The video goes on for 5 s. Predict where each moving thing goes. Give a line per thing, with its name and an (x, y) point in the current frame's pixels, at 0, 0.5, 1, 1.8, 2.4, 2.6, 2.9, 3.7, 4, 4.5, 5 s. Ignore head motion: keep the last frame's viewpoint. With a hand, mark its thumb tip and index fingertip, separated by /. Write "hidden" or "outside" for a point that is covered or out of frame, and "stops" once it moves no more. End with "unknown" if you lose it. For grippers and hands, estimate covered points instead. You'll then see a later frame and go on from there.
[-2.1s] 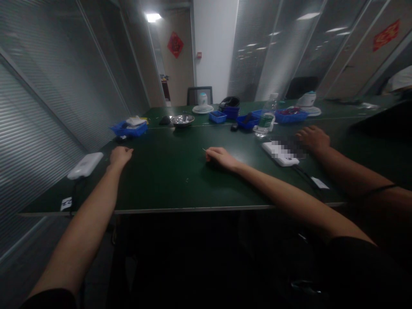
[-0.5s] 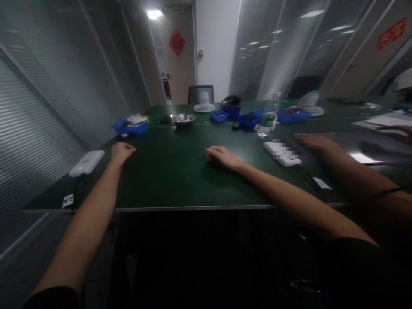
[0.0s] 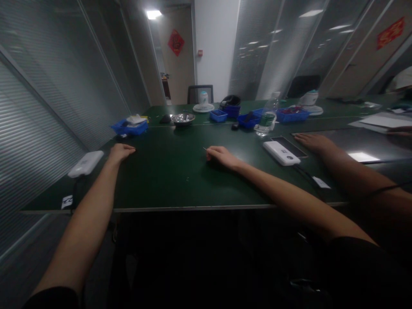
small black plastic piece: (134, 151) (134, 150) (134, 148) (141, 151) (191, 163) stops
thin metal-tipped tool: (206, 149) (205, 149) (206, 149) (203, 151) (198, 163) stops
left hand: (135, 152)/(134, 151) (136, 151)/(134, 149) (134, 151)/(134, 148) (145, 151)/(144, 149) (190, 166)/(193, 161) (190, 166)/(193, 162) (191, 165)/(195, 163) (191, 168)/(194, 164) (191, 166)/(194, 163) (191, 164)/(194, 163) (191, 168)/(195, 163)
right hand: (207, 150)/(208, 159) (207, 150)/(208, 159) (207, 150)/(208, 158) (205, 153)/(206, 159) (203, 166)/(200, 163) (203, 167)/(200, 164) (203, 168)/(199, 165) (200, 168)/(196, 164) (201, 169)/(198, 164) (202, 167)/(198, 163) (199, 168)/(196, 163)

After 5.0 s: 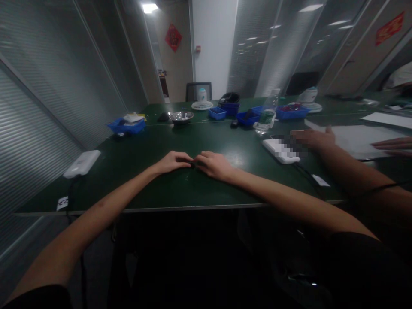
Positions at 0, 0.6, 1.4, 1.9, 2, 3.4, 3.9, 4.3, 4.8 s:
small black plastic piece: (192, 164) (185, 159) (133, 147) (144, 148) (148, 149) (192, 161) (148, 148) (144, 148) (190, 161)
left hand: (190, 167)/(195, 162) (184, 160)/(188, 158) (134, 148)/(133, 146) (149, 149)/(146, 147) (151, 150)/(149, 147) (190, 163)/(194, 161) (149, 149)/(148, 147) (145, 148)/(146, 146) (188, 162)/(192, 159)
right hand: (198, 167)/(195, 162) (202, 162)/(202, 159) (204, 162)/(203, 158) (204, 162)/(203, 158) (204, 163)/(203, 158) (201, 164)/(199, 160) (203, 163)/(201, 159) (203, 163)/(201, 160) (201, 166)/(197, 162)

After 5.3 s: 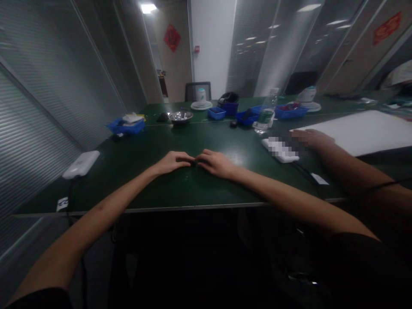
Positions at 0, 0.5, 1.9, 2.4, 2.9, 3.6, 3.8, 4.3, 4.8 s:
small black plastic piece: (192, 163) (185, 158) (165, 151) (191, 163) (191, 162) (192, 163) (187, 160) (133, 149) (172, 153)
left hand: (190, 165)/(196, 161) (183, 160)/(188, 158) (165, 152)/(165, 149) (189, 165)/(191, 162) (189, 165)/(191, 161) (190, 166)/(195, 159) (185, 161)/(189, 159) (134, 149)/(132, 147) (171, 155)/(174, 152)

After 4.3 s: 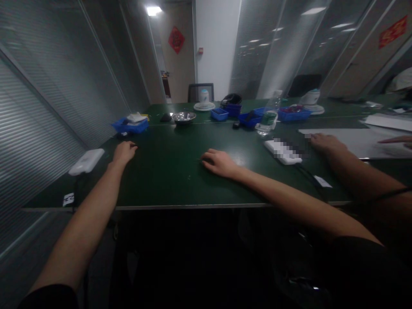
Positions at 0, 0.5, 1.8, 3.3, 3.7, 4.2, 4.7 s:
small black plastic piece: (136, 148) (175, 153) (195, 162) hidden (166, 148) (194, 160) (196, 161)
left hand: (137, 148)/(136, 146) (174, 154)/(177, 151) (193, 164)/(198, 162) unknown

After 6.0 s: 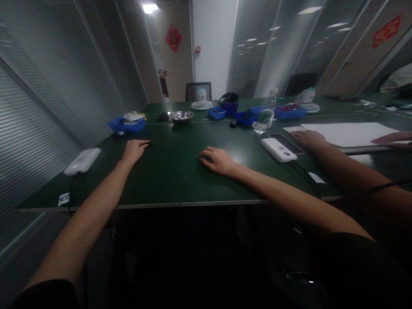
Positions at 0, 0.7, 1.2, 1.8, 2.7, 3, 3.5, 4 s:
small black plastic piece: (150, 144) (168, 149) (190, 159) (192, 160) (148, 145) (149, 144) (170, 152) (191, 160)
left hand: (147, 146)/(149, 142) (166, 150)/(169, 146) (187, 160)/(193, 155) (189, 162)/(195, 158) (146, 147)/(147, 144) (147, 146)/(149, 145) (168, 152)/(169, 150) (188, 160)/(191, 159)

